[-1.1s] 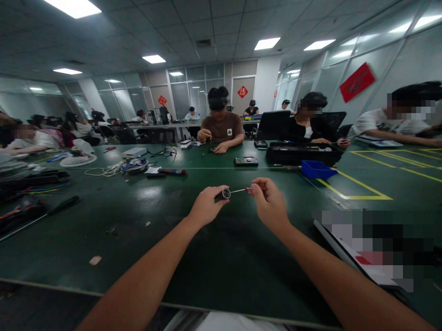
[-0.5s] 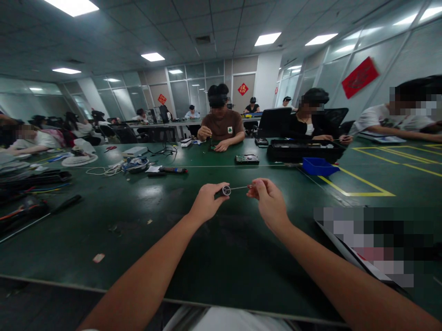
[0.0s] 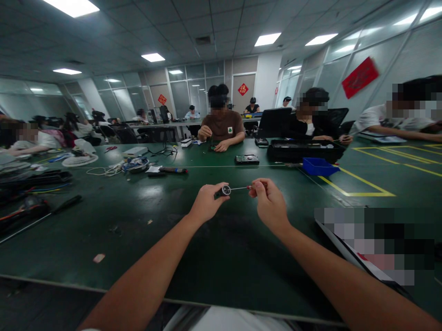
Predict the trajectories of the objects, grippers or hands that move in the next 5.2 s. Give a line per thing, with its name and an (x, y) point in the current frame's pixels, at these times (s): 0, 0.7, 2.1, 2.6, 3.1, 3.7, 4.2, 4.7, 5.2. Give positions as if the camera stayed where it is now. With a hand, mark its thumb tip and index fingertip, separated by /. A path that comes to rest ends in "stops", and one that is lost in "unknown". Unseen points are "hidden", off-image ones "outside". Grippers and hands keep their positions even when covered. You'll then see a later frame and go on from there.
black cylindrical device body: (220, 193) (221, 194) (221, 194) (221, 196) (222, 200) (222, 202) (220, 196) (224, 225) (229, 226)
small round metal cap: (227, 190) (227, 192) (227, 192) (227, 195) (228, 199) (228, 203) (230, 233) (230, 233) hidden
left hand: (228, 198)/(229, 185) (228, 199)/(230, 187) (228, 199)/(230, 187) (229, 201)/(230, 189) (227, 205)/(231, 194) (227, 210)/(230, 204) (226, 200)/(226, 197) (229, 243)/(232, 231) (236, 238)/(238, 232)

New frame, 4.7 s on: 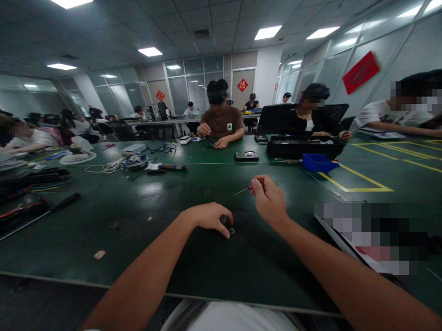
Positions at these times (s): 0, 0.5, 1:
black cylindrical device body: (224, 221) (229, 222) (207, 199)
left hand: (229, 238)/(232, 227) (236, 233)/(238, 228) (215, 195)/(214, 199)

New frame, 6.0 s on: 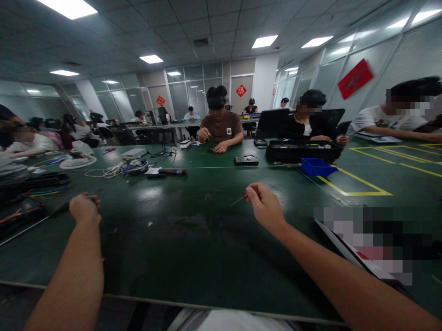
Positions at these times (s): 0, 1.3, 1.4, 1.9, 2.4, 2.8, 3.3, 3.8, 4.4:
small red-handled screwdriver: (244, 197) (254, 190) (252, 189) (245, 194) (247, 195) (244, 192) (248, 190) (246, 191) (244, 194)
black cylindrical device body: (91, 200) (226, 199) (225, 201) (223, 202) stops
left hand: (90, 198)/(88, 195) (233, 205)/(236, 194) (234, 208)/(235, 195) (232, 207)/(233, 196) (230, 207)/(232, 196) stops
right hand: (248, 188)/(246, 193) (266, 178)/(262, 184) (261, 180)/(258, 184) (244, 188)/(245, 192) (251, 187)/(244, 188) (248, 186)/(247, 185) (257, 179)/(253, 184) (251, 184)/(247, 187) (247, 188)/(244, 194)

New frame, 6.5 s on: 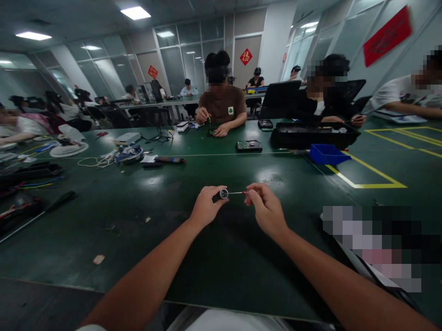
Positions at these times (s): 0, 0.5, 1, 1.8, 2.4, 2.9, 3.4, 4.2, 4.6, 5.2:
right hand: (250, 189)/(246, 189) (248, 188)/(244, 192) (251, 185)/(249, 184) (255, 182)/(251, 184) (253, 185)/(248, 190) (255, 180)/(253, 189) (253, 183)/(250, 186) (254, 185)/(248, 189) (257, 179)/(253, 188) (253, 184)/(250, 186)

